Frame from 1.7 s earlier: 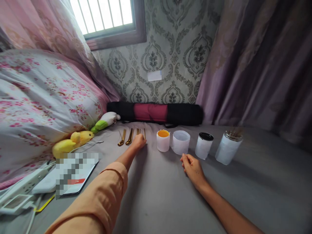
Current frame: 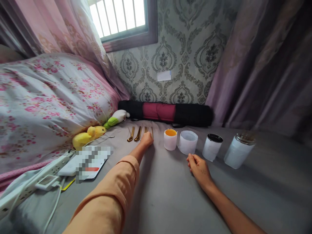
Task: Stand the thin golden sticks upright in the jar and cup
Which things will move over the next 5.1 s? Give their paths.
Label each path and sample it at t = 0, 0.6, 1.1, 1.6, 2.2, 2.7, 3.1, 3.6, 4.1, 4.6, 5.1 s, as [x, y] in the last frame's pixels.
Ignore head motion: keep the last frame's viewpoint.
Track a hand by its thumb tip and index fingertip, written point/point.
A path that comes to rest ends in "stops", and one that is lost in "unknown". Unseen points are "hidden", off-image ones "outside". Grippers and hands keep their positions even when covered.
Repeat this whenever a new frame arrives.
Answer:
thin golden stick: hidden hidden [153, 132] [155, 133] [157, 137] [157, 138] [159, 139] [169, 132] [184, 138] [191, 152] [195, 150]
left hand: [151, 139]/[151, 138] [151, 139]/[151, 137] [156, 136]/[154, 136] [158, 137]/[158, 136] [161, 143]/[162, 141] [164, 146]/[165, 146] [165, 149]/[166, 147] [172, 154]/[175, 151] [175, 160]/[181, 156] [177, 164]/[183, 160] [177, 164]/[182, 164]
right hand: [189, 154]/[187, 161] [189, 154]/[187, 161] [189, 154]/[187, 161] [188, 154]/[187, 161] [188, 154]/[187, 161] [189, 155]/[187, 161] [188, 155]/[187, 161] [189, 156]/[186, 160] [190, 155]/[186, 156] stops

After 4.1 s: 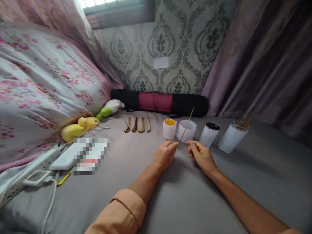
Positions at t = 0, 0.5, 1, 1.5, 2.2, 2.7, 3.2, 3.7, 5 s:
thin golden stick: [186, 127] [193, 140] [197, 139] [197, 139] [199, 140] [199, 141] [198, 144] [200, 144] [228, 141]
left hand: [177, 148]/[182, 145] [179, 152]/[184, 148] [179, 152]/[183, 152] [180, 153]/[184, 151] [182, 152]/[185, 150] [182, 152]/[184, 150] [182, 152]/[184, 151] [183, 152]/[184, 151] [174, 146]/[176, 146]
right hand: [191, 143]/[187, 144] [190, 145]/[186, 142] [191, 144]/[187, 142] [191, 143]/[188, 143] [193, 143]/[189, 142] [197, 142]/[194, 141] [217, 133]/[212, 134] [223, 135]/[220, 137] [266, 129]/[264, 132]

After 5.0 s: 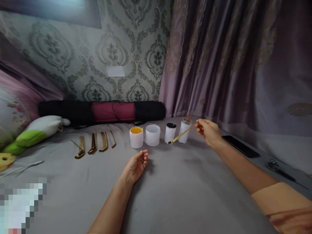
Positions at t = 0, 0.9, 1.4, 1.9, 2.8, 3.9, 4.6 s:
thin golden stick: [182, 134] hidden hidden hidden [191, 118] stops

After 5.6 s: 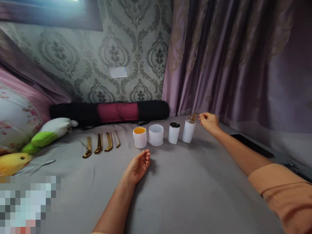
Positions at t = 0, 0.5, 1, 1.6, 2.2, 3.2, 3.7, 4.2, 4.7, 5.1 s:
left hand: [146, 152]/[148, 150] [145, 150]/[147, 150] [145, 150]/[146, 151] [146, 153]/[146, 150] [142, 151]/[142, 149] [125, 143]/[123, 144] [121, 142]/[119, 142] [119, 142]/[119, 141] stops
right hand: [201, 115]/[198, 116] [200, 116]/[197, 120] [179, 132]/[178, 138] [167, 140]/[167, 147] [168, 142]/[166, 150] stops

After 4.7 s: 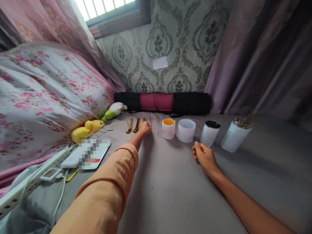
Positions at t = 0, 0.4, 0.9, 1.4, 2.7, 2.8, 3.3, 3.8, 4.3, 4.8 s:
thin golden stick: hidden hidden hidden hidden hidden hidden [151, 123] [153, 124] [155, 127] [155, 130]
left hand: [150, 130]/[151, 129] [150, 131]/[151, 130] [151, 132]/[150, 130] [150, 132]/[150, 130] [150, 130]/[150, 129] [150, 130]/[150, 128] [154, 128]/[153, 128] [156, 130]/[156, 129] [161, 135]/[161, 133] [163, 137]/[164, 136]

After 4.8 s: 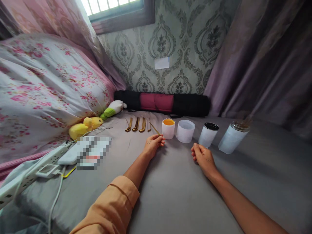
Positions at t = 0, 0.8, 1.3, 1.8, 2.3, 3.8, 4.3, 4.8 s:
thin golden stick: [156, 129] [160, 122] [174, 122] [186, 129] [192, 137] [195, 146] [197, 145] [199, 146]
left hand: [163, 137]/[164, 136] [166, 140]/[169, 137] [169, 143]/[173, 140] [171, 146]/[175, 143] [173, 149]/[177, 145] [174, 147]/[176, 147] [177, 145]/[179, 149] [181, 150]/[183, 152]
right hand: [195, 144]/[192, 151] [194, 145]/[192, 150] [192, 146]/[190, 148] [191, 146]/[188, 146] [188, 147]/[186, 144] [190, 146]/[187, 145] [190, 147]/[187, 145] [193, 148]/[190, 148]

